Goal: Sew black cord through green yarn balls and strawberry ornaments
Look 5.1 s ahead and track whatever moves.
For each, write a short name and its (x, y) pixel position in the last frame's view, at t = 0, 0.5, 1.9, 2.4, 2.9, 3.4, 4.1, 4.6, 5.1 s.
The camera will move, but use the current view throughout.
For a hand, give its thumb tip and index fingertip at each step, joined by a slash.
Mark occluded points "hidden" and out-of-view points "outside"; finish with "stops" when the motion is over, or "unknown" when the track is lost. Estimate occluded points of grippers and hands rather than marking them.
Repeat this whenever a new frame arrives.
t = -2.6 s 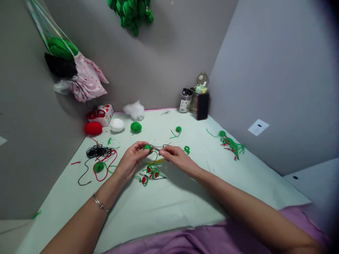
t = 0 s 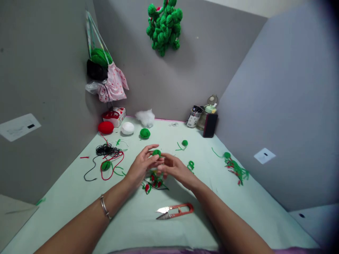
small green crocheted ball: (157, 153) (148, 147) (140, 146) (124, 153) stops
short black cord: (170, 158) (170, 158) (170, 158) (164, 161) (167, 152) (169, 151) (172, 150) (92, 140) hidden
left hand: (159, 154)/(158, 147) (148, 146)/(149, 144) (142, 150)/(139, 143) (155, 164)/(156, 165) (154, 155)/(153, 153) (157, 156)/(154, 158) (155, 155)/(154, 154) (88, 124)/(89, 125) (117, 147)/(114, 147)
right hand: (157, 167)/(155, 160) (179, 146)/(177, 152) (181, 154)/(177, 156) (173, 157)/(171, 161) (180, 150)/(177, 150) (182, 147)/(183, 150) (190, 143)/(192, 146) (189, 143)/(192, 146) (175, 155)/(174, 155)

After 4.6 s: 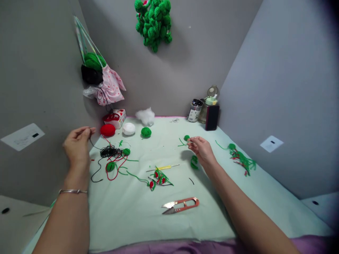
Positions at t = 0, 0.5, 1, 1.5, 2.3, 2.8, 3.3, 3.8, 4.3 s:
long black cord: (111, 152) (111, 152) (110, 150) (109, 145) (157, 129) (162, 153) (172, 153) (138, 154) (156, 152)
left hand: (88, 129)/(89, 129) (119, 148)/(116, 148) (120, 140)/(118, 142) (115, 137)/(113, 139) (116, 143)/(119, 145) (117, 142)/(121, 143) (117, 139)/(122, 141) (116, 142)/(120, 144) (109, 140)/(115, 141)
right hand: (190, 138)/(193, 141) (177, 151)/(176, 151) (142, 153)/(140, 155) (129, 143)/(128, 145) (216, 101)/(214, 108) (195, 128)/(195, 129) (121, 145)/(120, 145) (152, 153)/(153, 157) (199, 157)/(196, 163)

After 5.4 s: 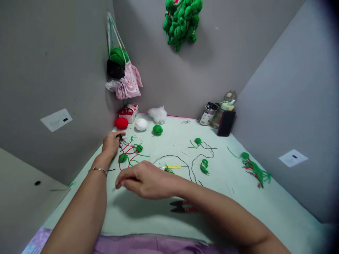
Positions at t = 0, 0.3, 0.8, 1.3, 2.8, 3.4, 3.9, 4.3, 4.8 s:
long black cord: (172, 156) (166, 163) (182, 156) (183, 157) (180, 156) (177, 158) stops
left hand: (121, 138)/(126, 134) (134, 133)/(140, 125) (176, 155)/(171, 163) (171, 146)/(170, 152) (172, 145)/(173, 152) (174, 153)/(180, 144) (175, 155)/(181, 142) stops
right hand: (126, 180)/(115, 189) (169, 158)/(168, 163) (183, 147)/(182, 151) (186, 152)/(183, 152) (180, 148)/(179, 153) (180, 152)/(175, 152) (181, 152)/(176, 150) (180, 153)/(175, 153) (180, 154)/(176, 154)

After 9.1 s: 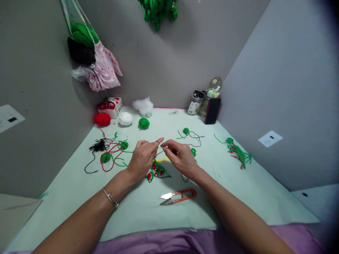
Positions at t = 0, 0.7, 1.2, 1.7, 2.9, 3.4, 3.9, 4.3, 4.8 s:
left hand: (156, 148)/(165, 140) (157, 148)/(165, 140) (157, 149)/(163, 140) (157, 148)/(164, 139) (157, 149)/(164, 142) (160, 150)/(163, 151) (160, 149)/(164, 151) (159, 150)/(167, 142) (158, 150)/(166, 143)

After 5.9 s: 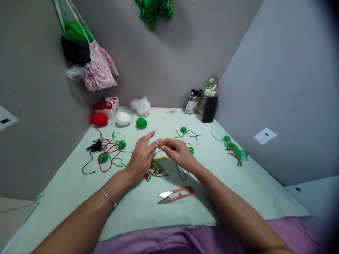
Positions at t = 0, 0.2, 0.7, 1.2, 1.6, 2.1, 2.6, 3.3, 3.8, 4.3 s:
left hand: (155, 148)/(164, 141) (154, 147)/(163, 142) (154, 147)/(162, 142) (153, 148)/(162, 143) (153, 149)/(160, 147) (153, 149)/(163, 143) (158, 150)/(162, 145) (154, 149)/(162, 148) (153, 149)/(163, 145) (155, 148)/(163, 139)

